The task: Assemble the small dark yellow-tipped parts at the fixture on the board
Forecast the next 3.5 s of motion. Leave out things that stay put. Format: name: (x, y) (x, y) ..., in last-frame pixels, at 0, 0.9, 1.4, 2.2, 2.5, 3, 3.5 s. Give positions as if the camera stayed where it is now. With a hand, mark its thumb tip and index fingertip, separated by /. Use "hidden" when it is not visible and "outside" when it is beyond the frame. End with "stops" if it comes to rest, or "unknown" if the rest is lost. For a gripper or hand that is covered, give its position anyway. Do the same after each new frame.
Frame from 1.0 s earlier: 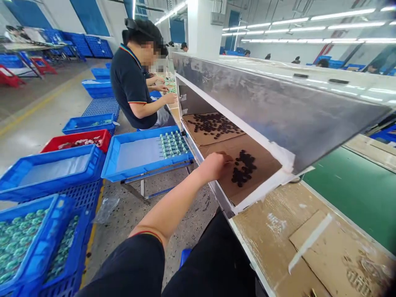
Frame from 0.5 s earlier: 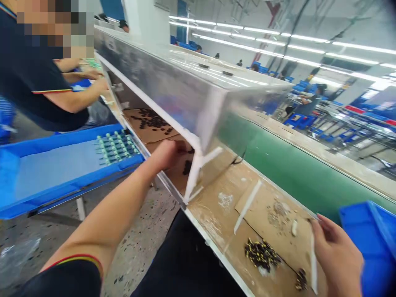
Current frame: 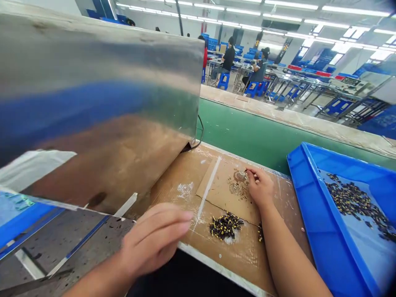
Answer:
small dark plastic cap: hidden (226, 176) (226, 174) (233, 182) (234, 180) (235, 183) (236, 184)
small dark yellow-tipped part: (246, 171) (249, 168) (264, 165) (242, 186) (241, 188) stops
left hand: (183, 236)/(187, 233) (228, 176)/(226, 174) (228, 174)/(225, 176) (235, 185)/(232, 183) (235, 183)/(233, 181) (236, 186)/(234, 184) (236, 187)/(234, 184)
right hand: (249, 172)/(246, 169) (253, 171)/(249, 167) (268, 169)/(267, 165) (243, 191)/(242, 187) stops

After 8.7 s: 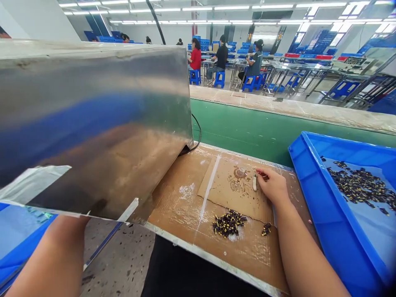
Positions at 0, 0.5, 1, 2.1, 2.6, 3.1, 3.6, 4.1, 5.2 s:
small dark plastic cap: hidden hidden (190, 211) (232, 180) (230, 176) (229, 176) (230, 177) (231, 179) (235, 181)
small dark yellow-tipped part: (256, 170) (259, 173) (260, 171) (243, 166) (246, 163) (246, 182) (235, 182) (233, 182) (237, 184)
right hand: (260, 175)/(255, 170) (262, 175)/(259, 172) (261, 174)/(258, 170) (246, 167)/(243, 165) (251, 165)/(249, 163) (250, 178)/(249, 178) (236, 188)/(236, 180) (234, 188)/(233, 181) (241, 189)/(237, 184)

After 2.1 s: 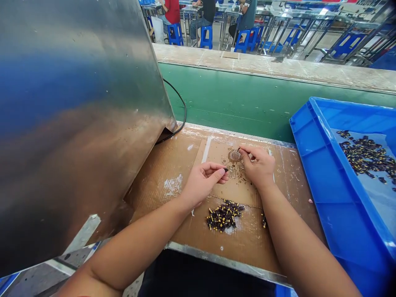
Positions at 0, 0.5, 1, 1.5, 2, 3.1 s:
small dark yellow-tipped part: (239, 149) (243, 146) (244, 174) (230, 175) (227, 175) (233, 178)
left hand: (226, 170)/(226, 170) (224, 165)/(223, 167) (221, 166)/(221, 167) (223, 170)/(222, 171) (225, 173)/(222, 173) (228, 181)/(231, 179)
right hand: (242, 151)/(238, 148) (249, 149)/(246, 146) (250, 169)/(249, 168) (231, 182)/(231, 173) (230, 182)/(228, 173) (238, 183)/(232, 178)

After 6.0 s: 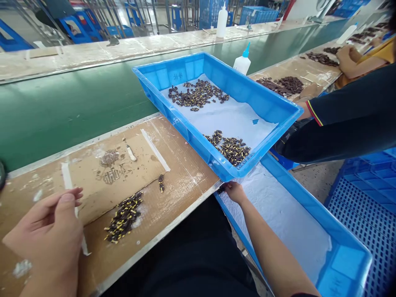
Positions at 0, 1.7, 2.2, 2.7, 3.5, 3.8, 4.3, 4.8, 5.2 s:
small dark plastic cap: hidden hidden hidden hidden (45, 190) (52, 187) (38, 193) (62, 188) (66, 187)
small dark yellow-tipped part: hidden hidden (88, 147) (92, 154) (78, 146) (67, 145) (81, 141) (76, 178) (69, 178)

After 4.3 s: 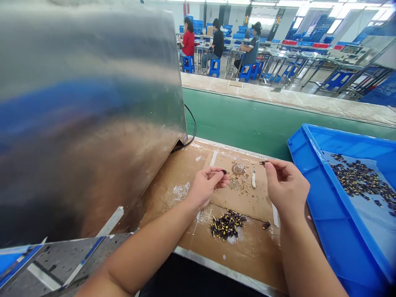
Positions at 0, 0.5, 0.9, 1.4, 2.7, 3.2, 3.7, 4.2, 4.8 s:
small dark plastic cap: (224, 172) (233, 179) (233, 179) (232, 177) (236, 181) (267, 183) (282, 254) outside hidden
small dark yellow-tipped part: (263, 163) (241, 180) (244, 180) (238, 182) (238, 184) (271, 184) (289, 258) outside hidden
left hand: (226, 172)/(225, 171) (234, 181)/(231, 175) (236, 182)/(234, 178) (233, 180)/(229, 177) (235, 186)/(234, 182) (228, 179)/(228, 176) (237, 191)/(237, 187) unknown
right hand: (266, 164)/(265, 162) (244, 184)/(241, 178) (246, 183)/(244, 179) (241, 189)/(238, 183) (243, 188)/(240, 184) (273, 191)/(273, 185) unknown

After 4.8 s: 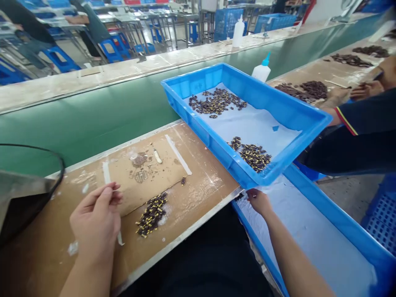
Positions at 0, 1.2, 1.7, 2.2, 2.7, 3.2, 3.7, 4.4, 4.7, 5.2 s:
small dark plastic cap: hidden hidden hidden hidden (108, 180) (109, 181) (111, 181) (96, 181) (94, 184) (93, 184)
small dark yellow-tipped part: hidden hidden hidden (132, 153) (127, 155) (127, 155) (127, 155) (120, 150) (124, 145) (106, 187)
left hand: (118, 186)/(114, 185) outside unknown

